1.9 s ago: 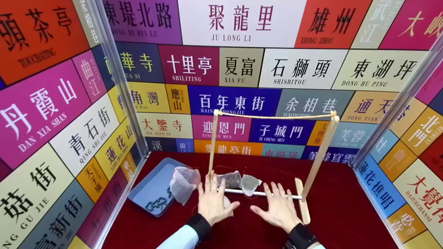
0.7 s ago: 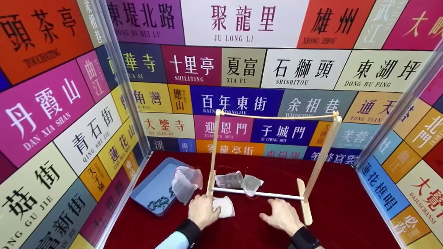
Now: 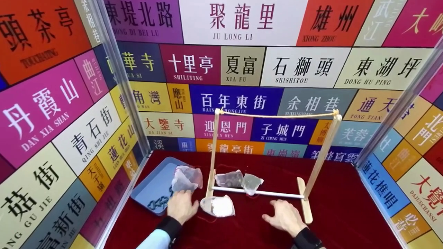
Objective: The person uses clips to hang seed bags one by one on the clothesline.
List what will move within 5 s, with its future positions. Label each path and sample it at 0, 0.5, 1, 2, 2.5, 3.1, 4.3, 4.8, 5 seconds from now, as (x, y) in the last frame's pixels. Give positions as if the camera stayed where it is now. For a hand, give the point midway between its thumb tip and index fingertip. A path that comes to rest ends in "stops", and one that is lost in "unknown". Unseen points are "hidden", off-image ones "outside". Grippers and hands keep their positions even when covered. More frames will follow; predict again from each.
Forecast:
teal plastic clip: (161, 201) hidden hidden hidden hidden (162, 190) (189, 180) (206, 188) (214, 190)
left hand: (198, 196) (180, 187) (168, 184) (169, 195) (170, 195) (169, 184) (198, 176) (215, 183) (222, 185)
right hand: (272, 207) (274, 208) (275, 209) (274, 209) (273, 210) (273, 210) (262, 204) (253, 201) (249, 201)

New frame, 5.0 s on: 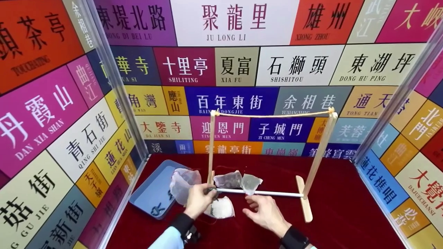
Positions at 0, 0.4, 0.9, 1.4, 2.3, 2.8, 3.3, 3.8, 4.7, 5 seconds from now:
grayish mesh seed bag: (180, 189) (180, 189) (180, 189) (180, 189) (180, 189) (183, 191) (185, 188) (194, 176) (218, 147) (222, 135)
teal plastic clip: (213, 192) (226, 197) (234, 199) (236, 200) (246, 202) (247, 204) (246, 203) (245, 191) (245, 132) (251, 121)
left hand: (220, 186) (234, 192) (240, 193) (235, 195) (179, 176) (183, 176) (189, 180) (196, 168) (223, 134) (225, 124)
right hand: (248, 201) (240, 199) (242, 200) (247, 199) (258, 204) (260, 207) (260, 205) (257, 192) (257, 134) (261, 120)

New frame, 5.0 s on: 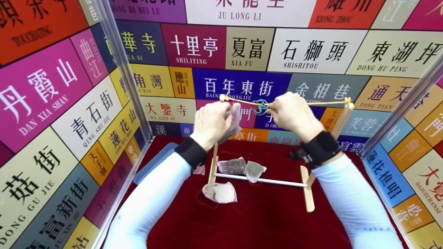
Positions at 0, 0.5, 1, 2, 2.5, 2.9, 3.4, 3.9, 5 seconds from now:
grayish mesh seed bag: (233, 121) (236, 113) (236, 113) (234, 123) stops
teal plastic clip: (260, 107) (248, 107) (241, 111) (239, 115) stops
left hand: (234, 109) (237, 102) (237, 106) (225, 116) (190, 132) (174, 160) (171, 184) (170, 185) (203, 171)
right hand: (272, 107) (258, 106) (252, 112) (262, 134) (271, 146) (276, 156) (274, 167) (270, 172) (265, 177)

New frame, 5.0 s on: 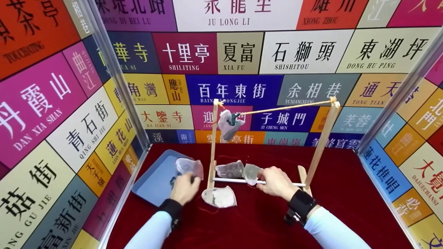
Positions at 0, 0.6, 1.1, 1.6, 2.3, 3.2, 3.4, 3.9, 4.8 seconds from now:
white mesh seed bag: (221, 197) (221, 197) (221, 197) (221, 197) (223, 199) (227, 197) (226, 191) (242, 164) (249, 145)
teal plastic clip: (192, 179) (226, 181) (240, 184) (242, 187) (253, 189) (257, 179) (258, 163) (256, 113) (252, 128)
left hand: (201, 176) (234, 182) (248, 183) (243, 183) (210, 189) (226, 179) (232, 172) (246, 149) (253, 121)
right hand: (263, 179) (253, 181) (247, 186) (254, 187) (266, 192) (274, 180) (276, 164) (273, 115) (267, 127)

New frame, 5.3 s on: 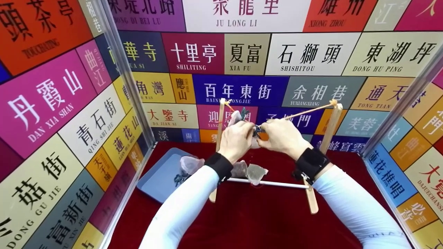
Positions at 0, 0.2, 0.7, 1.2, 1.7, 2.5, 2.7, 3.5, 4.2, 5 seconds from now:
teal plastic clip: (179, 180) (179, 180) (179, 180) (179, 180) (179, 180) hidden hidden hidden hidden (244, 183)
left hand: (258, 124) (258, 129) (232, 140) (190, 156) (181, 179) (181, 181) (175, 184) (174, 182) (187, 168) (252, 182)
right hand: (266, 135) (267, 134) (278, 144) (285, 157) (285, 173) (281, 185) (281, 186) (279, 191) (274, 190) (250, 189)

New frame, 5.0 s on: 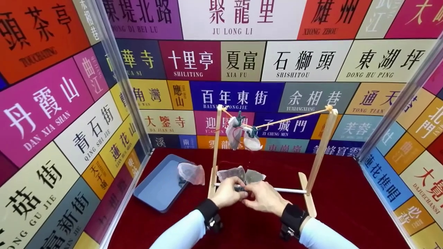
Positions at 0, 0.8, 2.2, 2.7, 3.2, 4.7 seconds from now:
pinkish mesh seed bag: (192, 174) (196, 175) (200, 172) (218, 181) (256, 181) (260, 146)
teal plastic clip: (242, 190) (256, 199) (259, 196) (270, 154) (280, 129) (267, 129)
left hand: (250, 188) (197, 163) (203, 161) (224, 166) (262, 164) (266, 127)
right hand: (248, 195) (270, 201) (274, 197) (289, 157) (297, 128) (276, 135)

